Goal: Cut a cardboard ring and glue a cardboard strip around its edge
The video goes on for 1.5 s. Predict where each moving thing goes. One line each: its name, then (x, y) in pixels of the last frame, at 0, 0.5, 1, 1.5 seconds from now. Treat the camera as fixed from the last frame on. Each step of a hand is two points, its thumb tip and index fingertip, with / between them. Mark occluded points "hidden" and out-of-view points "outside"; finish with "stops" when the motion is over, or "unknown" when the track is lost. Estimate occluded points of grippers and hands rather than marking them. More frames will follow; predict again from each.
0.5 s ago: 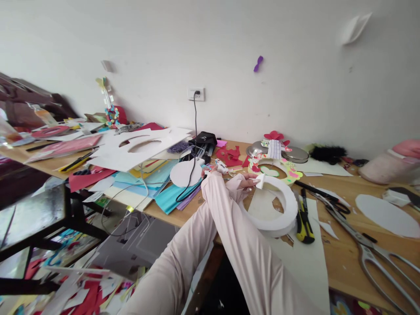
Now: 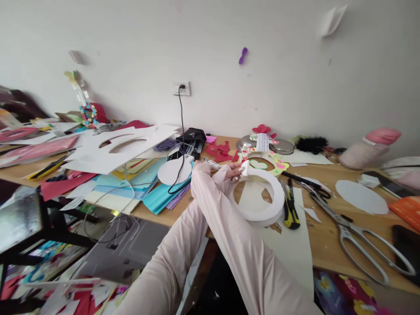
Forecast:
small folded white paper piece: (245, 167) (230, 157) (236, 165) (235, 166)
decorated paper ring hat with red flower top: (262, 155) (262, 155) (262, 154) (271, 146)
left hand: (249, 169)/(247, 165) (232, 156)/(228, 157) (236, 166)/(233, 166) (238, 165)/(233, 166)

